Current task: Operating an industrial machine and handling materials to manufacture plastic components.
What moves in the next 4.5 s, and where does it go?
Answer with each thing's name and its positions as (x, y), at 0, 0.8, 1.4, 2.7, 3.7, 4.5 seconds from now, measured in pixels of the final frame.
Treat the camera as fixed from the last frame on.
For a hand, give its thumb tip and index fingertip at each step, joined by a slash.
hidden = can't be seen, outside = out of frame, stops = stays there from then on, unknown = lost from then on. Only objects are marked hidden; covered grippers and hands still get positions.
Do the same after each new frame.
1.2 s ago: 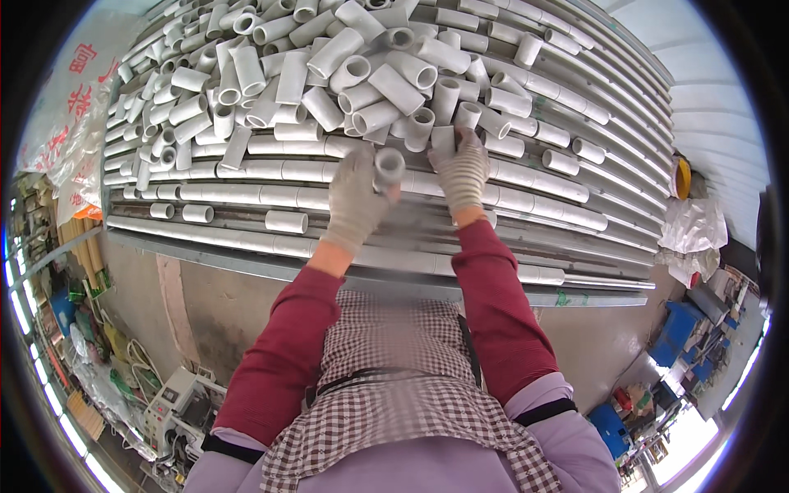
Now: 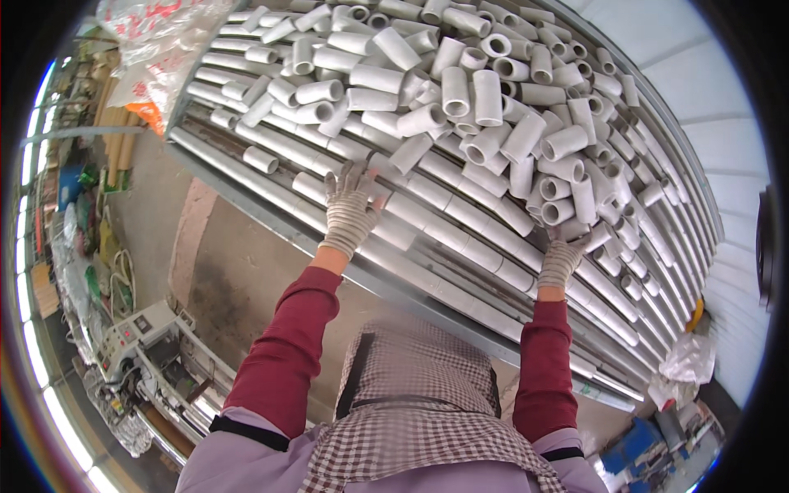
short grey-white tube: (374, 194) (422, 244) (442, 263) (442, 263) hidden hidden
short grey-white tube: (570, 229) (588, 229) (583, 324) (595, 327) hidden hidden
left hand: (377, 196)/(373, 167) (398, 245)/(406, 226) (541, 249)/(540, 238) (574, 259)/(568, 237) (486, 457)/(482, 452) (447, 460)/(448, 455)
right hand: (551, 226)/(585, 225) (592, 233)/(612, 219) (592, 325)/(587, 321) (606, 331)/(608, 325) (623, 281)/(622, 274) (419, 403)/(417, 390)

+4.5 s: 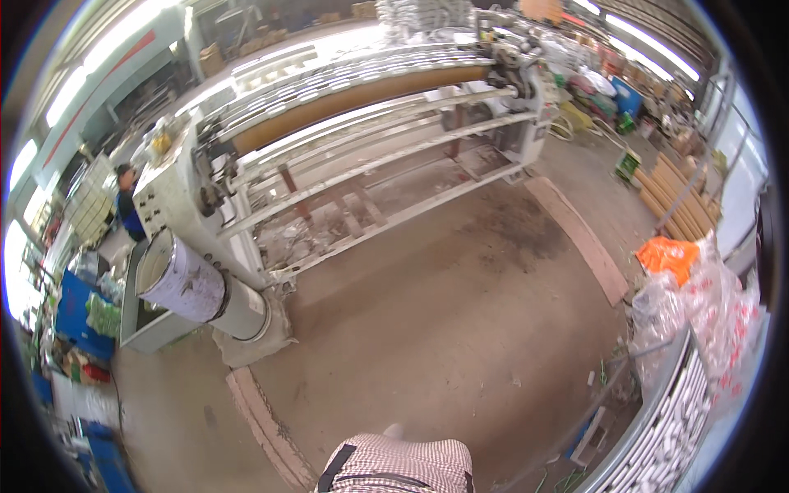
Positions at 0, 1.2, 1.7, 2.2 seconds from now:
left hand: (322, 438)/(323, 437) (422, 238)/(425, 247) (426, 196)/(433, 204) (463, 176)/(469, 184)
right hand: (485, 472)/(487, 469) (446, 251)/(440, 256) (446, 183)/(435, 194) (466, 201)/(459, 210)

